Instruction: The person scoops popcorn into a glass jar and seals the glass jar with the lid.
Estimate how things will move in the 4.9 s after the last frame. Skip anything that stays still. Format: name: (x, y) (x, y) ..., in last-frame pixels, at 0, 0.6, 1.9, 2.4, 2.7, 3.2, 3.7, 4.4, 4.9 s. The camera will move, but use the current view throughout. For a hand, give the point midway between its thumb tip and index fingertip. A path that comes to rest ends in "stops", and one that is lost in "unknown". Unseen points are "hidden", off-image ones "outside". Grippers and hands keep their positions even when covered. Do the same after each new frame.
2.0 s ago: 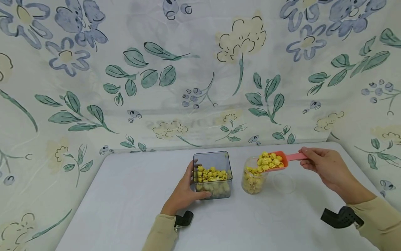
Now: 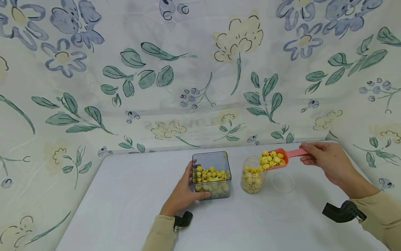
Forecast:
pink plastic scoop: (281, 158) (280, 157) (265, 146) (240, 149) (229, 154) (221, 161) (218, 167) (212, 171) (210, 167)
right hand: (289, 144) (289, 143) (278, 132) (249, 134) (235, 140) (217, 150) (208, 157) (203, 159) (208, 151)

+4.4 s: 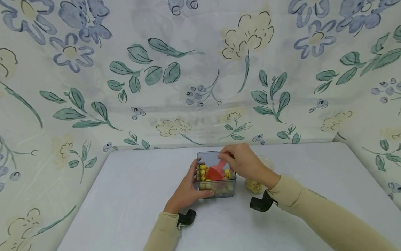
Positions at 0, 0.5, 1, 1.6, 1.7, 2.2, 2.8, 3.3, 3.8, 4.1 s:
pink plastic scoop: (217, 170) (215, 166) (215, 163) (214, 163) (214, 164) (222, 156) (227, 155) (227, 153) (227, 153) (233, 153)
right hand: (209, 158) (214, 150) (219, 147) (220, 147) (220, 147) (229, 144) (236, 144) (235, 143) (236, 143) (241, 143)

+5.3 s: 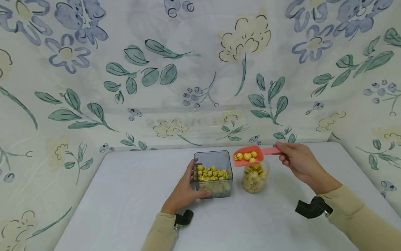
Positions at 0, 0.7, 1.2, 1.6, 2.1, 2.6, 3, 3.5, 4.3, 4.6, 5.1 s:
pink plastic scoop: (254, 155) (265, 156) (271, 156) (275, 157) (276, 157) (281, 153) (281, 151) (273, 150) (261, 150) (256, 152) (245, 154)
right hand: (263, 144) (273, 145) (280, 146) (284, 145) (285, 143) (291, 139) (291, 138) (285, 139) (271, 140) (266, 140) (255, 142)

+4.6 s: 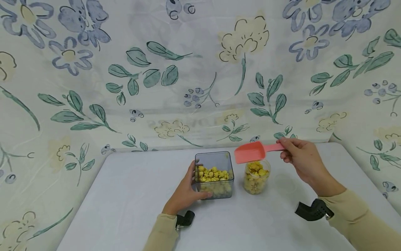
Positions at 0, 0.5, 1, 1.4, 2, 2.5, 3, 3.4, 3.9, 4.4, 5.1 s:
pink plastic scoop: (256, 151) (245, 154) (233, 160) (228, 164) (219, 167) (215, 170) (216, 170) (216, 171) (218, 171) stops
right hand: (266, 140) (256, 142) (243, 146) (237, 149) (224, 154) (218, 159) (215, 160) (217, 158) (224, 159) (235, 154) (262, 155)

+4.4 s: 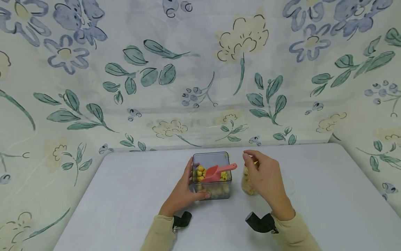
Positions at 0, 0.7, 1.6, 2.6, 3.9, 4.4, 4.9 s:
clear round jar lid: (288, 185) (288, 185) (288, 185) (288, 185) (282, 185) (283, 176) (280, 160)
left hand: (191, 173) (176, 167) (210, 174) (242, 190) (241, 177) stops
right hand: (233, 154) (260, 155) (270, 167) (264, 181) (267, 186) (269, 175) (270, 160)

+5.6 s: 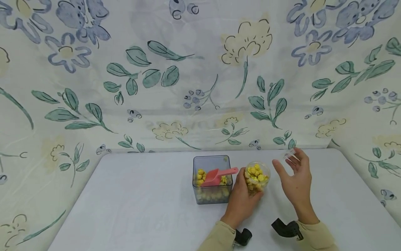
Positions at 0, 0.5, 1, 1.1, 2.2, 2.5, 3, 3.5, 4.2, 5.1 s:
clear round jar lid: (285, 158) (279, 159) (269, 163) (268, 164) (259, 171) stops
right hand: (272, 154) (265, 157) (256, 161) (255, 162) (250, 172) (249, 173) (248, 172) (248, 171) (246, 167) (242, 168)

